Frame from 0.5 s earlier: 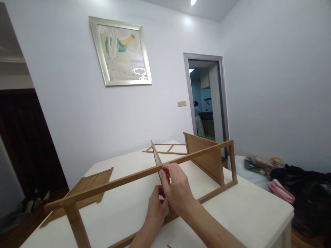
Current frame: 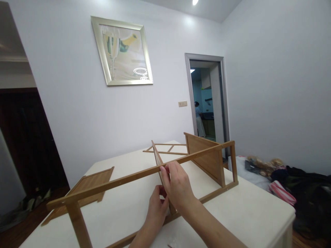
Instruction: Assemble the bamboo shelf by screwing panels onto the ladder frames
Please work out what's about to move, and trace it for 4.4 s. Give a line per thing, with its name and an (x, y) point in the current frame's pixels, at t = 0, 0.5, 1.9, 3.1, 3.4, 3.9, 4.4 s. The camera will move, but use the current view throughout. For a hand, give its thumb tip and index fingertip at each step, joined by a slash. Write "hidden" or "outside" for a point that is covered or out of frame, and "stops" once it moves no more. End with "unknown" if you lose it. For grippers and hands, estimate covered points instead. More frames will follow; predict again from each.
small metal screw: hidden hidden hidden hidden outside outside (172, 247)
right hand: (164, 167)/(164, 173) (166, 172)/(167, 172) (166, 170)/(165, 170) outside outside outside outside

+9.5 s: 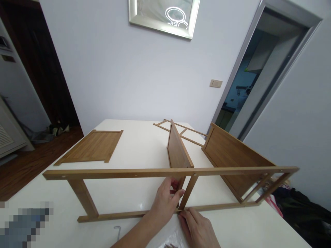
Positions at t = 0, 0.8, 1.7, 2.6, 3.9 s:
right hand: (183, 214)/(180, 216) (186, 222)/(183, 223) (182, 217)/(182, 219) (182, 219)/(182, 221) (183, 216)/(182, 220)

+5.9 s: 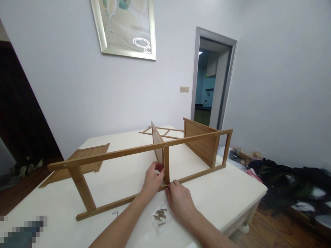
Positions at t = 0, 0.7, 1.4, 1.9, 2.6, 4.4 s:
right hand: (170, 187)/(169, 191) (170, 188)/(169, 190) (173, 186)/(171, 190) (170, 187)/(169, 190) (169, 186)/(169, 190) (159, 178)/(154, 177)

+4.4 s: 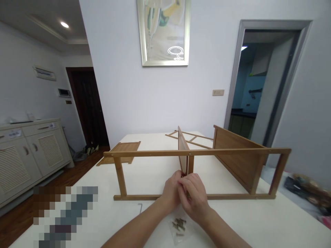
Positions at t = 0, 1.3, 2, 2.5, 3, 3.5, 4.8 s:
bamboo shelf panel: (183, 149) (185, 147) (185, 146) (184, 146) (184, 146) (183, 141) (184, 146)
left hand: (187, 180)/(186, 180) (193, 155)/(190, 157) (190, 155)/(193, 156) stops
right hand: (181, 187)/(176, 185) (188, 172)/(189, 171) (189, 174)/(190, 174) (188, 173)/(188, 171) (188, 173)/(189, 173) (186, 173)/(190, 176) (188, 173)/(189, 173)

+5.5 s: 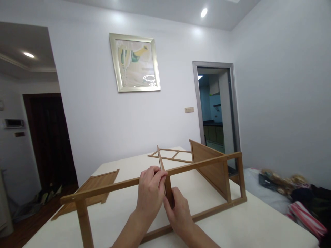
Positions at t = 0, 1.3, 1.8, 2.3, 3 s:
bamboo shelf panel: (162, 165) (162, 165) (162, 165) (162, 171) (164, 177)
left hand: (161, 175)/(167, 173) (159, 175)/(166, 173) (163, 175)/(165, 174) (141, 196)/(143, 196) outside
right hand: (167, 196)/(167, 195) (167, 196)/(167, 195) (166, 197)/(168, 196) (162, 196)/(167, 192) (190, 246)/(192, 243)

